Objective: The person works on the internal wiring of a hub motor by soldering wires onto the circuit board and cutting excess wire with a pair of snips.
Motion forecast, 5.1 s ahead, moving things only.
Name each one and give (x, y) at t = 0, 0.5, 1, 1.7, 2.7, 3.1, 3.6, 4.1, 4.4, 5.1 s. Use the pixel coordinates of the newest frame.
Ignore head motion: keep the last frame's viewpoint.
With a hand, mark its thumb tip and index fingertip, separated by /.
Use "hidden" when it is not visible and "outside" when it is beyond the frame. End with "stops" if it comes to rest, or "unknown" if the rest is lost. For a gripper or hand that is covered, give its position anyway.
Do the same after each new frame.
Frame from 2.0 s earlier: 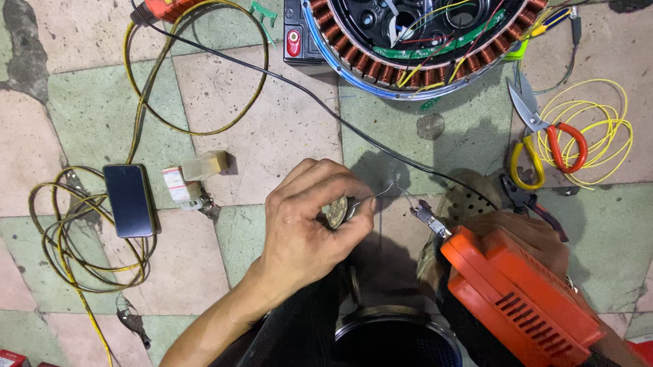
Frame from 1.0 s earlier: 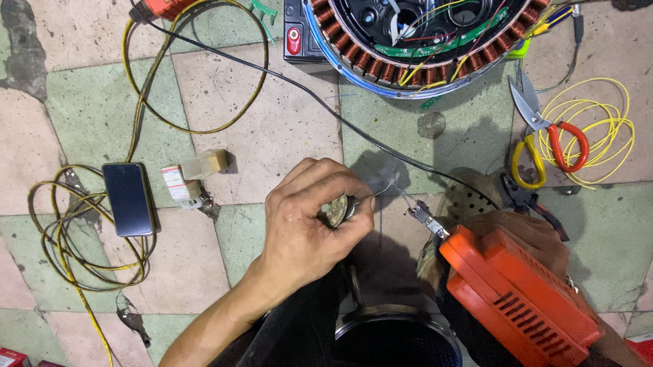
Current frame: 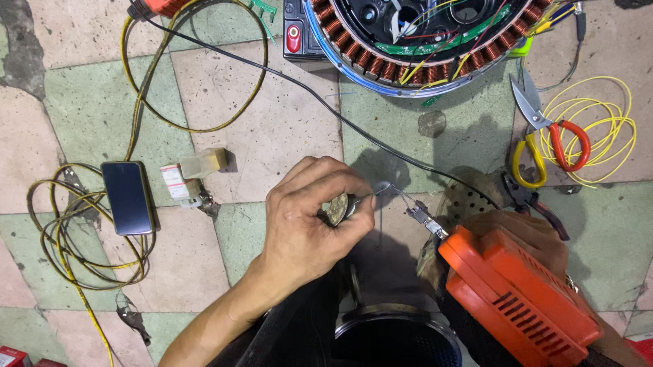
orange soldering gun: (512, 294) (511, 294) (510, 294) (569, 211) (555, 194) (559, 199) (554, 204) (540, 203) (479, 193) (444, 181)
small solder spool: (339, 208) (340, 207) (340, 206) (325, 186) (322, 182) (321, 181) (321, 181) (321, 181) hidden hidden
left hand: (366, 200)/(365, 194) (367, 199)/(366, 192) (367, 199)/(366, 194) (351, 179)/(345, 172) (337, 180)/(332, 164) (336, 104)/(340, 92) (347, 115)/(344, 107) (298, 177)/(298, 173) (338, 158)/(334, 152) (340, 149)/(342, 142)
right hand: (452, 277)/(473, 263) (452, 278)/(473, 263) (452, 279)/(470, 258) (516, 229)/(490, 229) (523, 209)/(495, 220) (506, 215)/(489, 219) (496, 222)/(488, 213) (474, 225)/(470, 214) (435, 209)/(431, 201) (407, 191)/(406, 201)

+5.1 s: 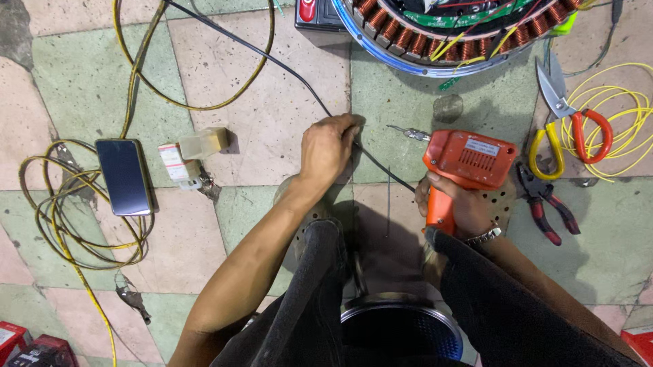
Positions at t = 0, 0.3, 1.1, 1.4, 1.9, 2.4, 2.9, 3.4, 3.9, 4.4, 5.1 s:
orange soldering gun: (467, 163) (459, 160) (449, 162) (448, 163) (446, 162) (446, 160) (447, 161) (449, 159) (453, 162) (501, 191) (530, 205)
small solder spool: hidden hidden (352, 130) (351, 131) (351, 131) (352, 130) (351, 130) (351, 130) (347, 134) (319, 179) (323, 189)
left hand: (357, 128)/(360, 121) (353, 132)/(355, 124) (357, 137)/(355, 126) (358, 138)/(355, 125) (357, 138)/(355, 126) (358, 137)/(357, 126) (361, 136)/(358, 128) (362, 134)/(359, 128) (361, 138)/(357, 130) (352, 172)/(348, 164) (360, 186)/(356, 173)
right hand: (428, 173)/(426, 184) (425, 174)/(423, 180) (414, 178)/(413, 178) (413, 176)/(412, 177) (411, 176)/(411, 178) (411, 176)/(410, 177) (410, 175)/(410, 177) (412, 175)/(411, 175) (417, 177)/(415, 178) (446, 215)/(442, 212) (466, 239)/(458, 196)

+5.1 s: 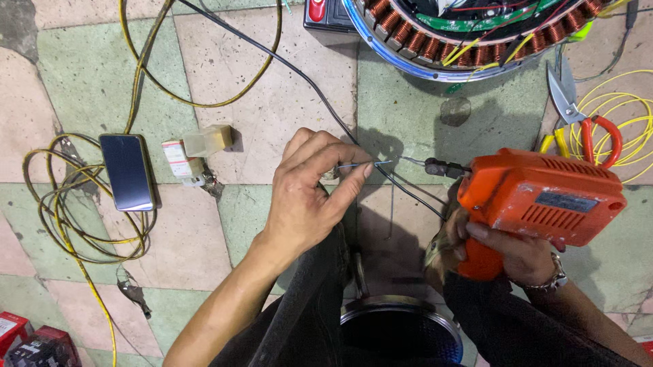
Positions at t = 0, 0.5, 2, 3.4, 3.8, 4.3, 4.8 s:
orange soldering gun: (536, 199) (534, 199) (558, 209) (580, 250) (553, 252) (547, 249) (536, 244)
small solder spool: (331, 173) (332, 173) (319, 174) hidden (336, 159) stops
short blue wire: (365, 163) (367, 162) (353, 164) (362, 115) (333, 99) (421, 198) (438, 193)
left hand: (367, 171)/(364, 158) (370, 170)/(367, 157) (361, 171)/(355, 159) (377, 127)/(365, 95) (359, 104)/(349, 93) (427, 209)/(429, 199) (439, 214)/(443, 197)
right hand: (469, 230)/(463, 188) (468, 230)/(463, 188) (492, 225)/(500, 176) (494, 244)/(502, 221) (489, 234)/(551, 291) (477, 232)/(538, 290) (477, 228)/(534, 290)

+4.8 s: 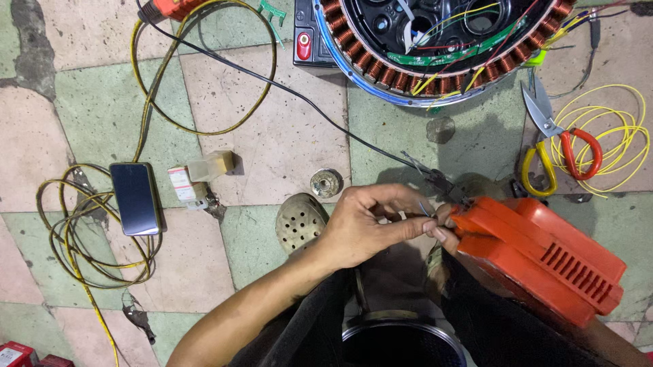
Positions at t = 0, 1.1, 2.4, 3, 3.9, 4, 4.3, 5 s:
orange soldering gun: (536, 257) (541, 258) (535, 243) (535, 244) (539, 244) (538, 244) (544, 254) (537, 250)
short blue wire: (423, 209) (383, 95) (376, 94) stops
left hand: (427, 229)/(429, 213) (402, 100)/(397, 88) (396, 99)/(391, 89) stops
right hand: (476, 245)/(541, 305) (504, 241)/(547, 308) (491, 224)/(500, 253) (496, 241)/(546, 304) (495, 225)/(482, 214) (493, 222)/(480, 219) (495, 225)/(486, 240) (492, 227)/(484, 248)

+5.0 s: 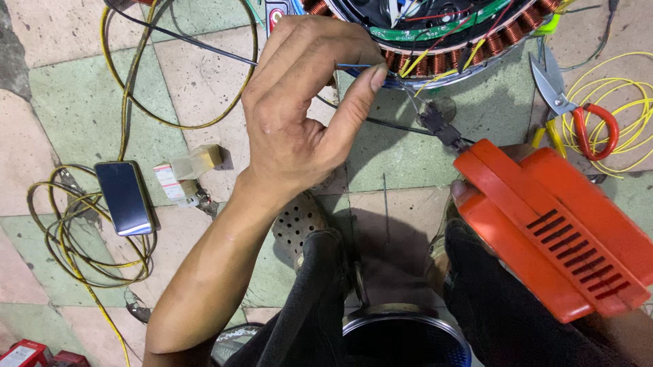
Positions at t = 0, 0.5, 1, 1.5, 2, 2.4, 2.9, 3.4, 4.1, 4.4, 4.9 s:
orange soldering gun: (549, 228) (558, 228) (557, 227) (561, 241) (558, 240) (559, 239) (551, 229) (548, 229) (549, 227) (549, 226) hidden
right hand: (500, 206)/(491, 229) (499, 205)/(488, 228) (497, 200)/(484, 224) (495, 208)/(485, 238) (494, 212)/(486, 245) (499, 211)/(486, 237) (507, 207)/(483, 224) (505, 207)/(484, 215) (507, 210)/(481, 219) (506, 204)/(479, 221) unknown

